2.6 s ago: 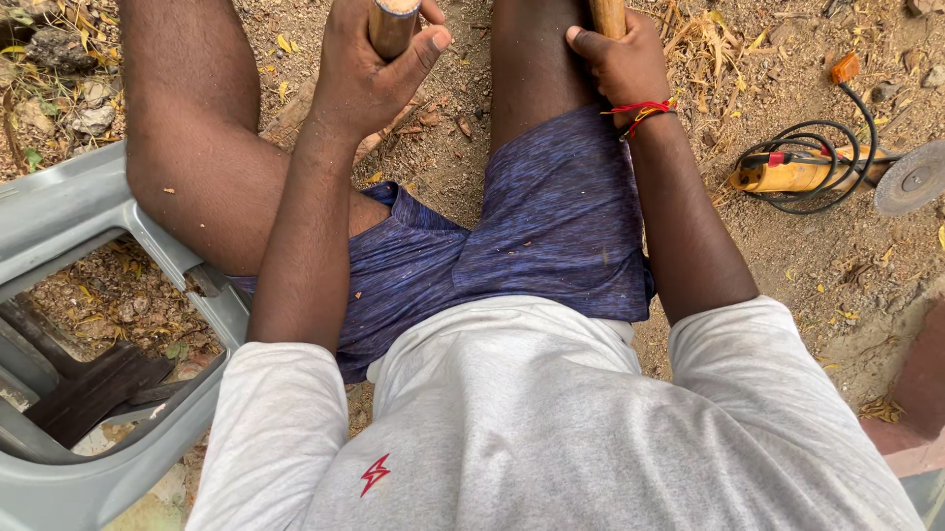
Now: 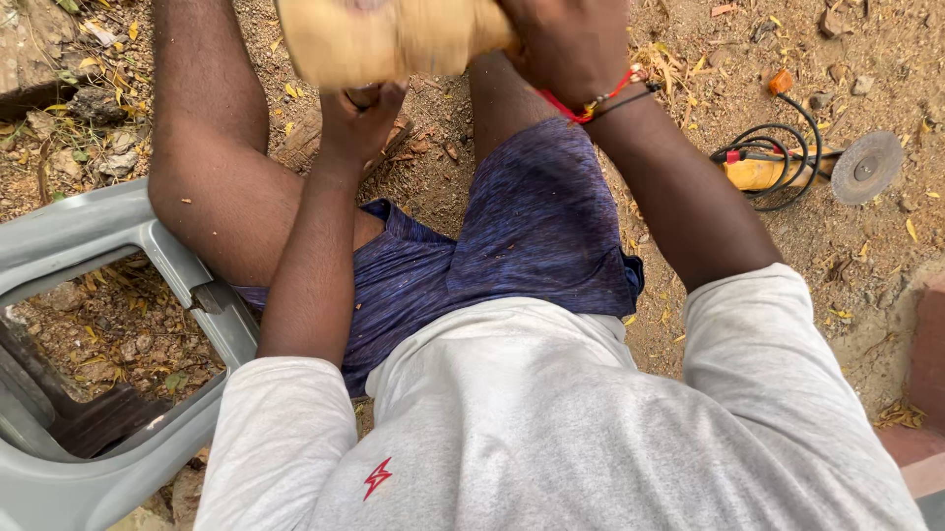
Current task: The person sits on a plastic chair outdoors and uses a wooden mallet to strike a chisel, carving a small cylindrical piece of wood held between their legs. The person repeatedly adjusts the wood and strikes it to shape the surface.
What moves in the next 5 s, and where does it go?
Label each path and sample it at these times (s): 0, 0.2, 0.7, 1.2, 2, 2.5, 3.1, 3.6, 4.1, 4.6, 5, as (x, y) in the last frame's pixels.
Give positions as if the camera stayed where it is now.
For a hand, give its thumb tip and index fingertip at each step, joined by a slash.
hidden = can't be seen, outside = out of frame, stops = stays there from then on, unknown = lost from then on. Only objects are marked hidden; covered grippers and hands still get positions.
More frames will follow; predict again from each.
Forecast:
wooden-handled chisel: (362, 96) (352, 121) (343, 87) (301, 76) (296, 83) (351, 95) (338, 106) (285, 87) (285, 84) (361, 69) (357, 82)
wooden mallet: hidden (521, 3) (553, 1) (557, 12) (564, 29) (587, 21) (544, 23) (470, 23) (452, 43) (553, 23) (552, 67)
left hand: (406, 79)/(399, 86) (394, 92)/(384, 100) (390, 77)/(383, 76) (316, 43)/(316, 46) (329, 63)/(326, 57) (394, 84)/(388, 81) (384, 95)/(380, 88) (307, 55)/(302, 53) (296, 47)/(291, 49) (393, 82)/(385, 80) (399, 89)/(385, 90)

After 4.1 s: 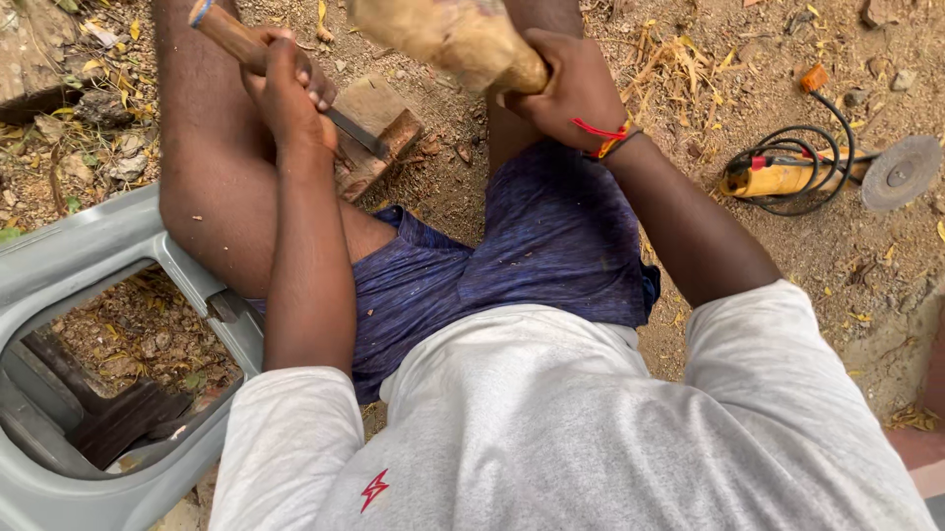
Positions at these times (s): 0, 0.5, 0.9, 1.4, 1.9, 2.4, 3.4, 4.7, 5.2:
wooden-handled chisel: (283, 77) (364, 64) (361, 78) (341, 73) (338, 24) (388, 36) (440, 25) (438, 20) (362, 78)
wooden mallet: (461, 37) (565, 14) (562, 60) (562, 67) (563, 60) (467, 17) (482, 15) (479, 2) (435, 57)
rough block of wood: (366, 136) (366, 136) (366, 136) (366, 136) (366, 136) (366, 136) (377, 118) (365, 165) (365, 165)
left hand: (295, 38)/(290, 40) (399, 79)/(389, 75) (404, 87)/(390, 86) (387, 74)/(363, 91) (353, 3)/(355, 7) (371, 2)/outside (404, 157)/(370, 50) (420, 118)/(405, 72) (350, 36)/(361, 52)
right hand: (498, 91)/(518, 63) (529, 19)/(543, 27) (530, 22)/(540, 31) (539, 20)/(545, 36) (533, 17)/(538, 32) (447, 73)/(437, 27) (456, 81)/(470, 86) (467, 86)/(477, 84) (441, 130)/(428, 106)

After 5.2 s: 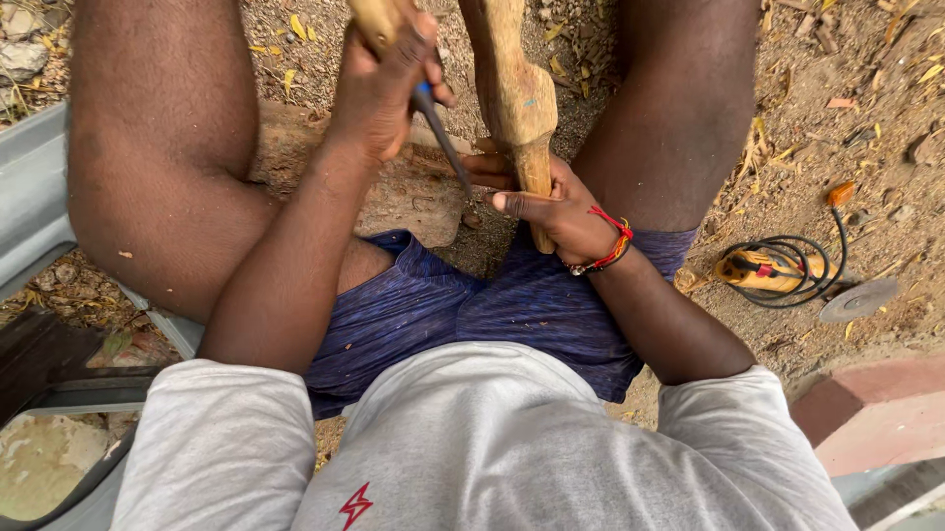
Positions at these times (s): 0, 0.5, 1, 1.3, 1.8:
wooden-handled chisel: (413, 81) (399, 120) (392, 106) (389, 117) (393, 118)
wooden mallet: (520, 100) (554, 125) (534, 111) (541, 117) (555, 129)
left hand: (419, 28)/(421, 35) (407, 70)/(394, 95) (428, 82)/(422, 86) (419, 87)/(415, 113) (421, 86)/(417, 112)
right hand: (497, 199)/(487, 151) (521, 149)/(511, 144) (499, 151)/(497, 145) (502, 148)/(506, 136) (510, 182)/(530, 142)

